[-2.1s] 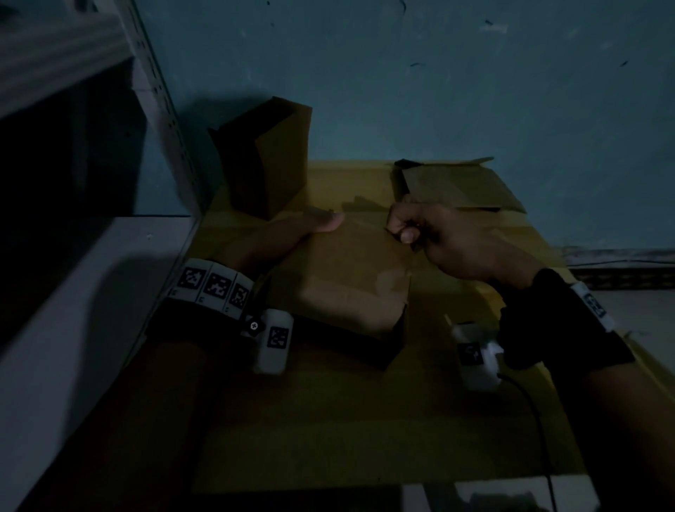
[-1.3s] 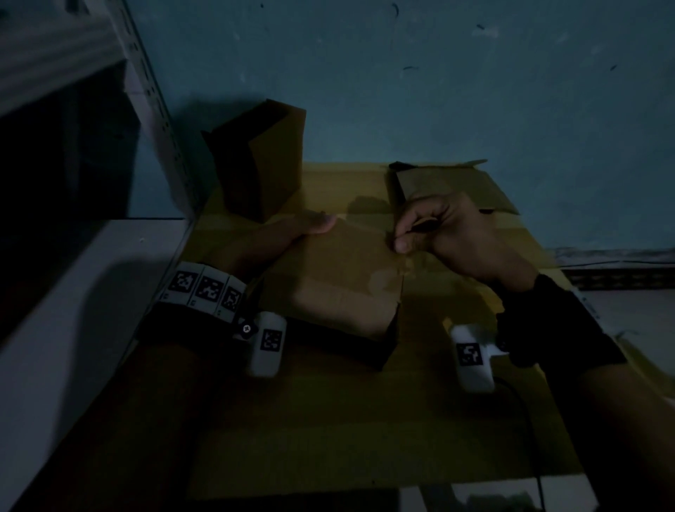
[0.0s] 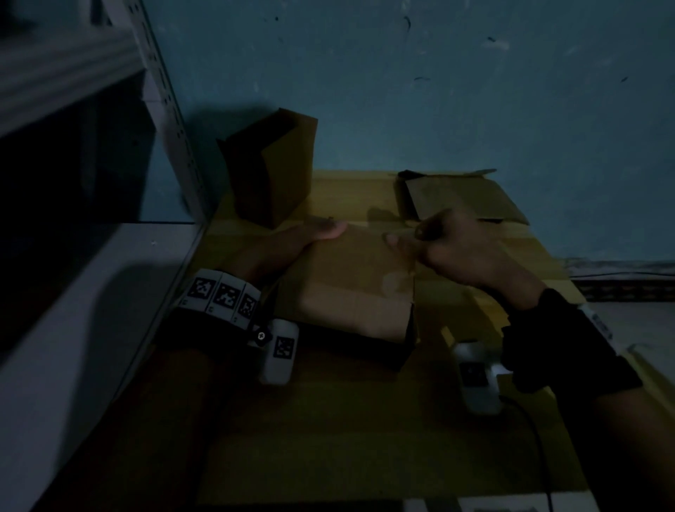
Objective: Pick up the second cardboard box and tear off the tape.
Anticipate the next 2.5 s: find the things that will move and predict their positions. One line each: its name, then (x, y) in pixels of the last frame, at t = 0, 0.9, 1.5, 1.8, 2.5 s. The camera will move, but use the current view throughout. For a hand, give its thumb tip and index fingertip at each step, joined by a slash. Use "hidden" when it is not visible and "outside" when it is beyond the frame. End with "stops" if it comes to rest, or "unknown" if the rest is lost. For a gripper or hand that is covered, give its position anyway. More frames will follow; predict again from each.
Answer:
small taped brown cardboard box: (348, 291) (357, 276) (358, 277) (357, 267) (366, 233)
strip of clear tape: (409, 251) (435, 235) (445, 227) (439, 214) (387, 139)
left hand: (352, 222)/(347, 243) (341, 208)/(346, 224) (343, 206)/(351, 220) (334, 199)/(343, 216) (331, 178)/(327, 207)
right hand: (386, 238)/(428, 264) (432, 209)/(433, 222) (443, 190)/(448, 210) (486, 153)/(445, 192) (426, 195)/(421, 194)

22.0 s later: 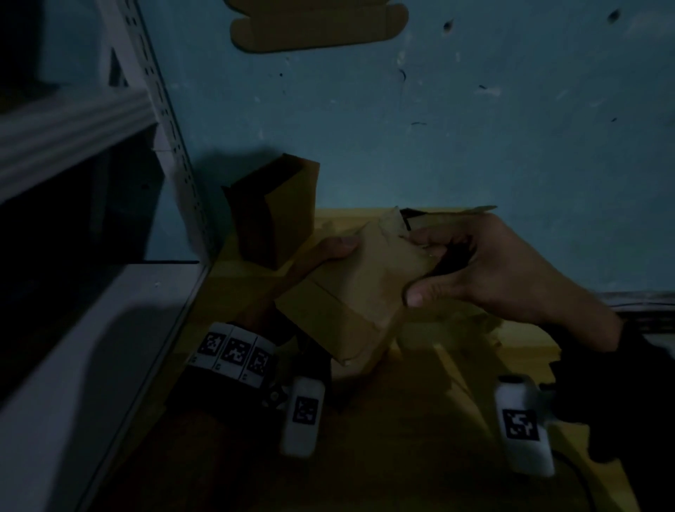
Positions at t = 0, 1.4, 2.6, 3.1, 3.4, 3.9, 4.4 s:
small taped brown cardboard box: (356, 296) (352, 302) (386, 288) (362, 285) (364, 291) (368, 294) (371, 294)
left hand: (355, 244)/(362, 247) (359, 241)/(384, 250) (309, 226)/(342, 245) (358, 249)/(346, 232) (363, 266)/(343, 241) (378, 267)/(356, 229) (383, 268)/(356, 234)
right hand: (413, 300)/(393, 248) (407, 284)/(394, 253) (398, 284)/(423, 213) (417, 231)/(420, 231) (473, 207)/(476, 215) (399, 261)/(392, 225) (406, 256)/(393, 228)

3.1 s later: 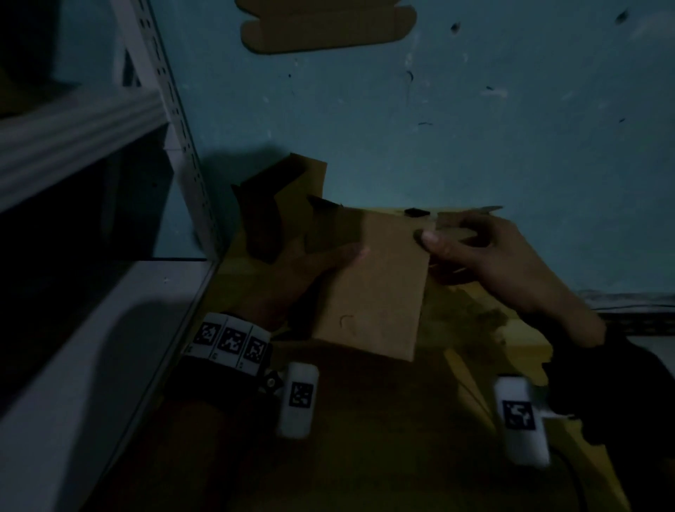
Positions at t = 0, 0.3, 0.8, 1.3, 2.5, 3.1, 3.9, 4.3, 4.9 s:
small taped brown cardboard box: (369, 283) (371, 288) (375, 291) (378, 292) (377, 292) (387, 290) (378, 291) stops
left hand: (366, 248)/(354, 231) (371, 264)/(352, 240) (385, 265)/(364, 228) (390, 266)/(364, 232) (389, 265)/(358, 227) (394, 264)/(364, 220) (389, 264)/(367, 226) (388, 261)/(366, 224) (383, 265)/(367, 233)
right hand: (425, 230)/(427, 231) (479, 207)/(482, 215) (406, 259)/(400, 225) (413, 254)/(401, 227) (393, 255)/(395, 234) (435, 250)/(403, 236) (419, 256)/(400, 229) (439, 252)/(407, 226) (417, 259)/(401, 231)

